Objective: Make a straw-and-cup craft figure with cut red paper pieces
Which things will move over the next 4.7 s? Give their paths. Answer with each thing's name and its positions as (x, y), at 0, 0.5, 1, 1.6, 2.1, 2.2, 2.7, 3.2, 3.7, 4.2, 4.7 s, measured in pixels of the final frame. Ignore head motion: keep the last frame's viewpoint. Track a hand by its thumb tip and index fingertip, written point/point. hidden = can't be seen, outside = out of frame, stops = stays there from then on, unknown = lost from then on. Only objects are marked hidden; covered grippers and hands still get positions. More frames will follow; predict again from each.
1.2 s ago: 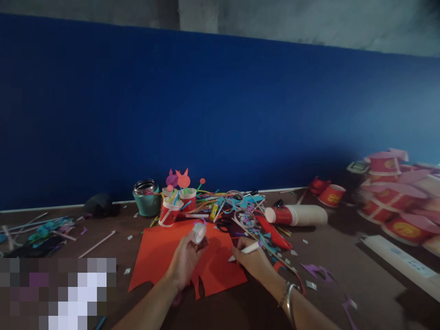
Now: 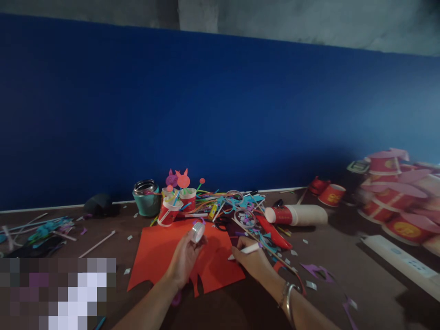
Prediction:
right hand: (232, 248)/(240, 254) (234, 246)/(240, 253) (235, 249)/(242, 254) (234, 255)/(241, 258) stops

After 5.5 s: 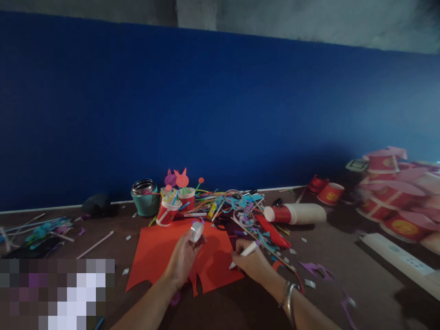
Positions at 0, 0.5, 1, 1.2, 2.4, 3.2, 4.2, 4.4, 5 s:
white marker pen with purple end: (244, 255) (245, 254) (243, 255) (243, 255) (245, 256) (248, 247) (227, 254) (218, 260) (219, 260)
left hand: (192, 231)/(201, 231) (192, 231)/(201, 231) (192, 231)/(201, 231) (192, 231)/(201, 231) (191, 231)/(200, 231) (191, 231)/(200, 230) (186, 229)/(193, 229) stops
right hand: (233, 255)/(239, 258) (234, 255)/(241, 257) (232, 254)/(239, 258) (232, 256)/(239, 259) (234, 259)/(240, 260) (235, 238)/(242, 250) (215, 245)/(222, 256) (209, 257)/(213, 259) (208, 258)/(214, 262)

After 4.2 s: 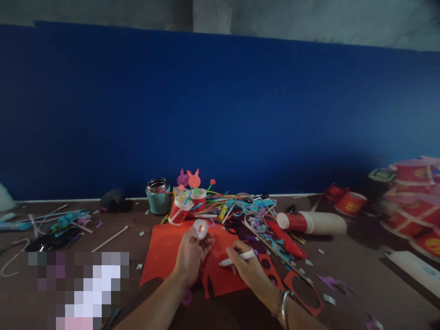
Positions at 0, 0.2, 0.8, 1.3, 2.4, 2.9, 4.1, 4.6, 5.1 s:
white marker pen with purple end: (239, 258) (229, 264) (230, 264) (229, 264) (230, 263) (230, 264) (231, 264) (241, 261) (239, 261)
right hand: (227, 248)/(234, 260) (219, 260)/(224, 263) (219, 261)/(225, 266) (219, 259)/(223, 265) (219, 258)/(224, 264) (219, 261)/(225, 266) (219, 261)/(225, 265) (225, 257)/(234, 262) (225, 257)/(232, 262)

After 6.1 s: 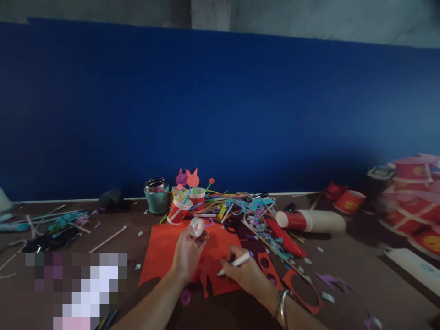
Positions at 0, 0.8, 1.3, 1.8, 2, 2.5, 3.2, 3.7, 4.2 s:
white marker pen with purple end: (235, 264) (238, 262) (237, 264) (235, 264) (244, 254) (241, 260) (243, 258) (244, 259) (240, 260)
right hand: (222, 261)/(229, 265) (227, 258)/(233, 263) (227, 263)/(232, 263) (221, 262)/(228, 267) (231, 249)/(238, 256) (229, 257)/(235, 260) (232, 255)/(238, 257) (234, 259)/(239, 258) (229, 260)/(234, 261)

